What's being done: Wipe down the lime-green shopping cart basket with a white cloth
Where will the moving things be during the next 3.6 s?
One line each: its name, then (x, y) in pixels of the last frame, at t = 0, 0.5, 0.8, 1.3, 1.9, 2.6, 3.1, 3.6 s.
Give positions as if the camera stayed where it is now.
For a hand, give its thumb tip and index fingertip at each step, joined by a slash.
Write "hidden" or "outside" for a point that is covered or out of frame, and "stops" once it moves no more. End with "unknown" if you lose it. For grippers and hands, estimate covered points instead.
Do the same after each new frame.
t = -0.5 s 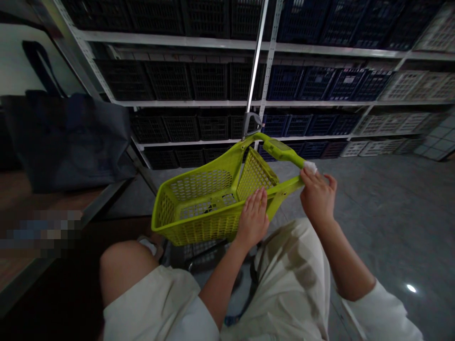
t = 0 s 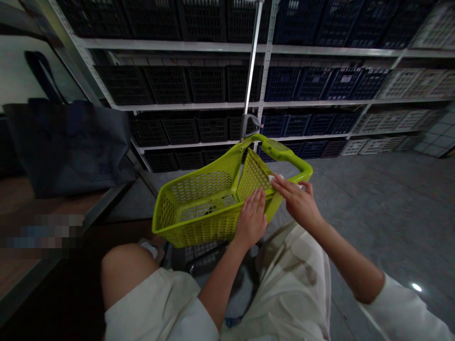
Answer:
white cloth: (274, 178) (268, 185) (300, 167) (270, 182) (266, 184) (268, 184) (276, 178) (293, 172)
right hand: (290, 192)/(272, 181) (275, 200)/(262, 190) (309, 179)/(295, 170) (283, 198)/(268, 186) (278, 200)/(262, 189) (273, 197)/(259, 189) (283, 193)/(270, 183) (294, 186)/(281, 176)

